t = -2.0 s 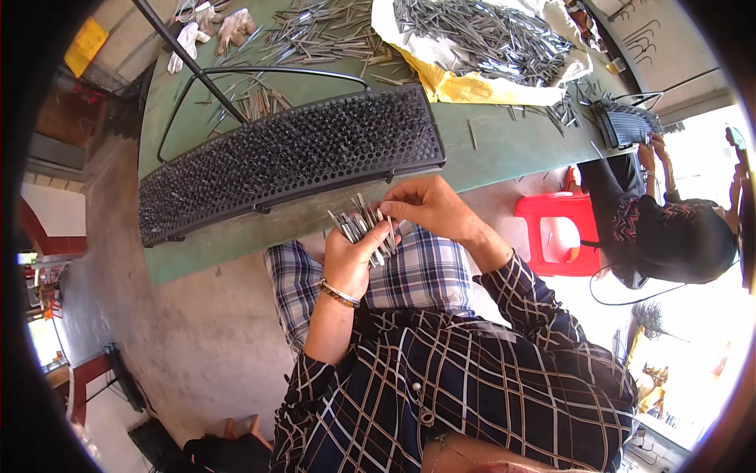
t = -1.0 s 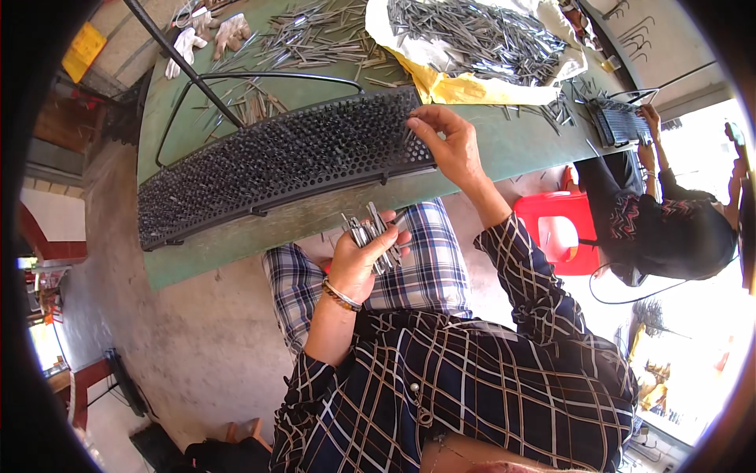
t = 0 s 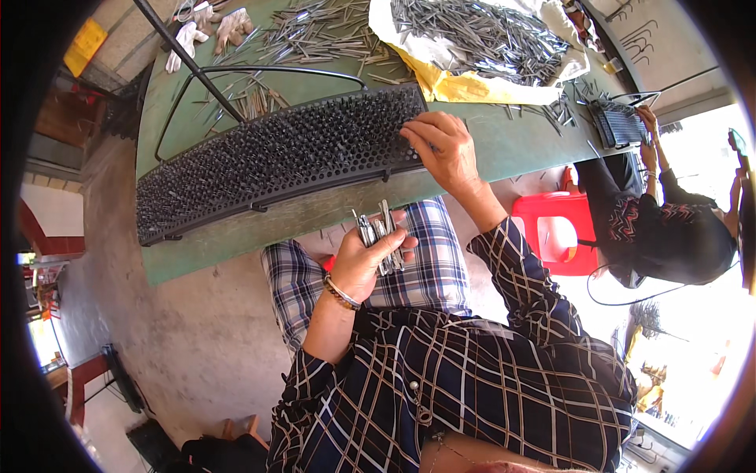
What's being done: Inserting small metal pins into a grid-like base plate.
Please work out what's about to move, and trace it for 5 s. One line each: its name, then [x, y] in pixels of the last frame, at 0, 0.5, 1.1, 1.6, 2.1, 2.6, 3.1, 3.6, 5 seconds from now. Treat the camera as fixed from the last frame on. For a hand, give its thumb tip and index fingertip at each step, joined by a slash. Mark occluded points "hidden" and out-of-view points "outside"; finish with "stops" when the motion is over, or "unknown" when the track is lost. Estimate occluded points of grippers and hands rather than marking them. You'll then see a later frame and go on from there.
few metal pins: hidden hidden [431, 125] [425, 127] [420, 132] [419, 133] [416, 133] [416, 133] hidden
right hand: [410, 137]/[411, 127] [389, 199]/[389, 192] [443, 113]/[440, 108] [430, 121]/[427, 112] [425, 129]/[421, 117] [426, 129]/[423, 118] [423, 129]/[421, 118] [422, 130]/[420, 119] [401, 197]/[398, 194]

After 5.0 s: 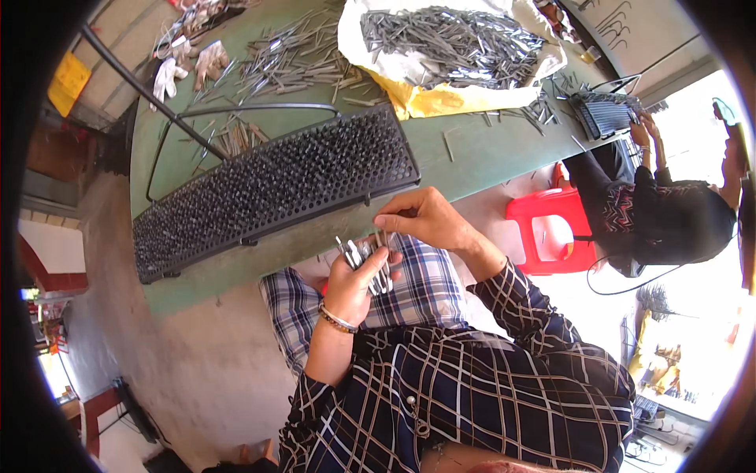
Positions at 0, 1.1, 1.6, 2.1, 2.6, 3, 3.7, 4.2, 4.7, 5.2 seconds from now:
bundle of metal pins: [367, 260] [363, 256] [373, 265] [370, 263] [358, 261] [344, 246] [350, 259] stops
few metal pins: [380, 238] [378, 225] [392, 182] [347, 171] [329, 180] hidden hidden hidden hidden hidden
few metal pins: hidden hidden hidden hidden hidden hidden [365, 176] [352, 168] [347, 177] hidden
left hand: [383, 249]/[386, 240] [378, 247]/[381, 237] [387, 255]/[390, 243] [384, 257]/[389, 243] [369, 253]/[374, 238] [363, 244]/[364, 225] [365, 248]/[368, 234] [370, 251]/[376, 239] [369, 252]/[376, 240] [366, 246]/[373, 235]
right hand: [384, 220]/[382, 217] [389, 204]/[389, 198] [393, 169]/[392, 158] [350, 167]/[350, 150] [335, 183]/[334, 169] [354, 223]/[355, 219] [368, 161]/[365, 155] [357, 163]/[352, 154] [355, 178]/[350, 167] [361, 192]/[358, 186]

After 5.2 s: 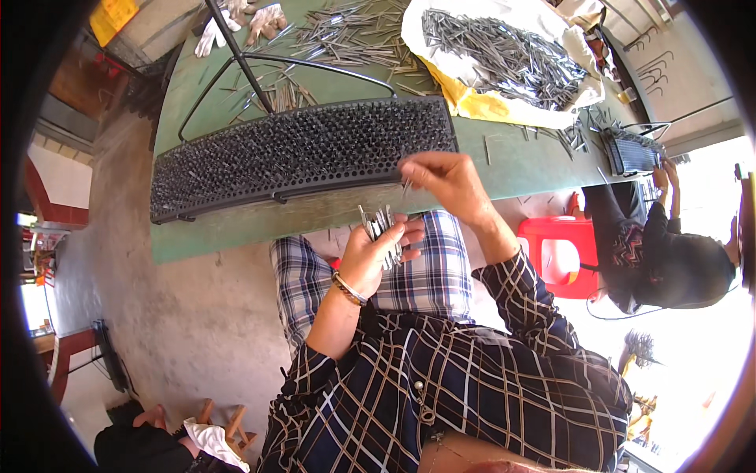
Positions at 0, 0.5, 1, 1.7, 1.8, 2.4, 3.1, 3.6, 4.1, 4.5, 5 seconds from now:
bundle of metal pins: [383, 235] [386, 238] [382, 237] [371, 227] [371, 226] [364, 231] [363, 233] [381, 235] [381, 232] [378, 233] [384, 233]
few metal pins: [405, 190] [404, 154] hidden hidden hidden hidden hidden hidden hidden hidden hidden
few metal pins: hidden hidden [394, 224] [394, 153] [393, 152] [384, 158] hidden hidden hidden hidden hidden
single metal pin: hidden hidden hidden [392, 183] [393, 182] [391, 193] [385, 190] [400, 146] [387, 154] hidden hidden
left hand: [399, 223]/[406, 216] [397, 226]/[410, 219] [395, 224]/[407, 215] [383, 206]/[394, 204] [383, 205]/[393, 203] [375, 211]/[387, 215] [373, 211]/[386, 214] [398, 220]/[408, 221] [395, 224]/[405, 216] [393, 221]/[405, 212] [400, 220]/[412, 214]
right hand: [407, 171]/[403, 165] [411, 154]/[409, 141] [393, 209]/[392, 210] [397, 139]/[396, 132] [395, 140]/[395, 132] [389, 159]/[389, 149] [398, 167]/[397, 157] [408, 144]/[404, 133] [391, 160]/[390, 147] [402, 162]/[399, 150] [399, 197]/[398, 194]

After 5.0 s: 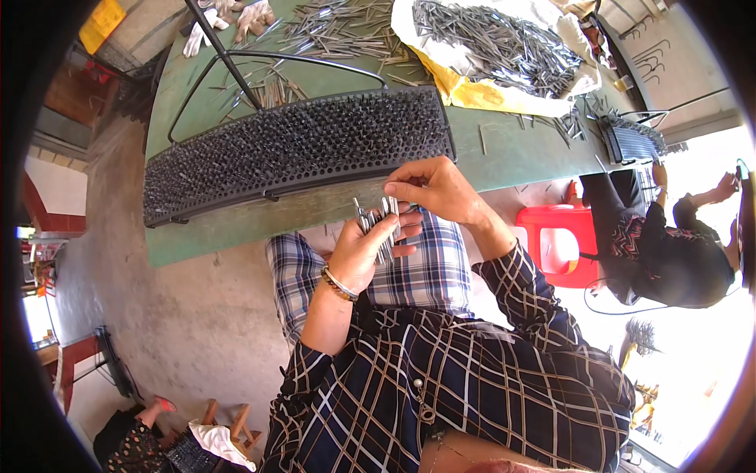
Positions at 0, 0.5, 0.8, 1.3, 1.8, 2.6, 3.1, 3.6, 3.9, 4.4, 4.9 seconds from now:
few metal pins: [392, 207] [405, 143] [403, 149] [397, 150] hidden hidden hidden hidden hidden hidden hidden
few metal pins: hidden hidden hidden hidden [393, 211] [417, 139] [416, 143] [407, 150] hidden hidden hidden
few metal pins: hidden hidden hidden hidden hidden hidden hidden hidden hidden [412, 200] [431, 139]
left hand: [393, 214]/[406, 207] [396, 214]/[406, 208] [397, 217]/[409, 214] [402, 220]/[414, 217] [402, 218]/[415, 211] [402, 227]/[413, 217] [402, 236]/[417, 226] [402, 231]/[417, 227] [405, 223]/[422, 219] [402, 214]/[415, 213] [406, 217]/[420, 217]
right hand: [392, 190]/[391, 187] [412, 128]/[412, 121] [410, 137]/[409, 129] [404, 150]/[403, 139] [397, 191]/[396, 187] [425, 126]/[422, 119] [423, 131]/[419, 123] [416, 150]/[413, 140] [407, 190]/[409, 183] [420, 179]/[416, 182] [443, 124]/[441, 119]

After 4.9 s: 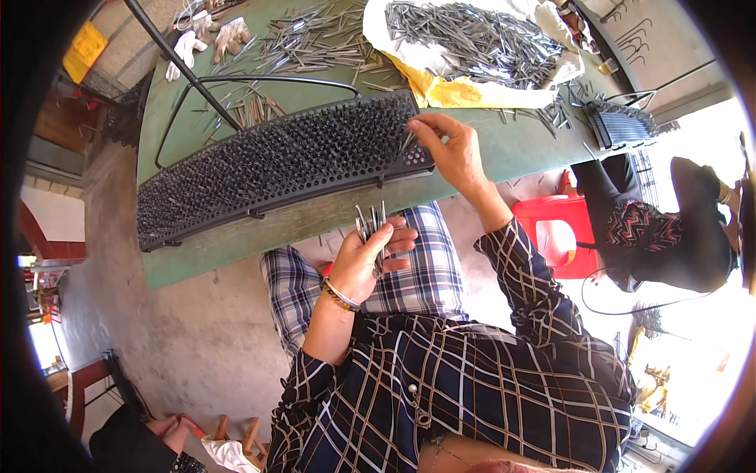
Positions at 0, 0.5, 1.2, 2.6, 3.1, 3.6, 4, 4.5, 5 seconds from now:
few metal pins: hidden hidden hidden [389, 217] [393, 205] [400, 185] [396, 154] [385, 154] [394, 152]
right hand: [416, 128]/[415, 123] [416, 132]/[411, 123] [418, 137]/[415, 127] [389, 200]/[388, 201] [396, 183]/[390, 186] [411, 161]/[403, 162] [400, 143]/[396, 139] [393, 157]/[388, 145] [397, 159]/[396, 146]

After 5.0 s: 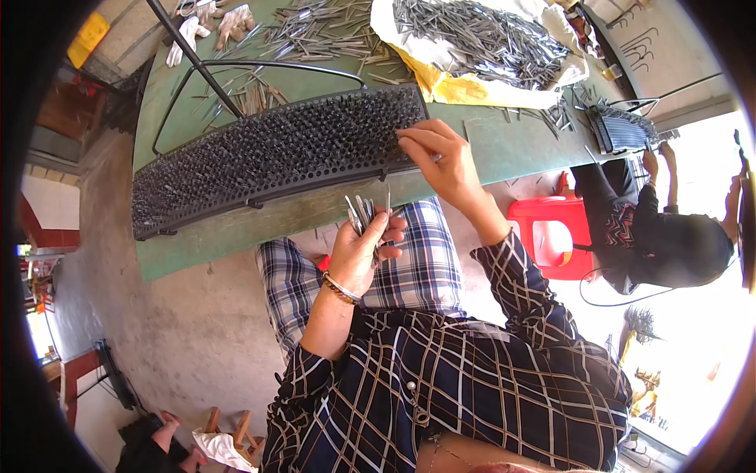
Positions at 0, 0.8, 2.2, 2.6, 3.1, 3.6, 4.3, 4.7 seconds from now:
bundle of metal pins: [364, 223] [375, 229] stops
few metal pins: hidden hidden [397, 227] [432, 137] [419, 127] [423, 128] [410, 125] [408, 130]
left hand: [381, 215]/[389, 214] [390, 221]/[400, 216] [385, 215]/[402, 210] [387, 215]/[403, 214] stops
right hand: [404, 152]/[402, 139] [410, 143]/[409, 126] [391, 206]/[388, 203] [443, 129]/[437, 121] [430, 124]/[423, 115] [432, 124]/[424, 115] [426, 136]/[415, 121] [425, 143]/[413, 127]

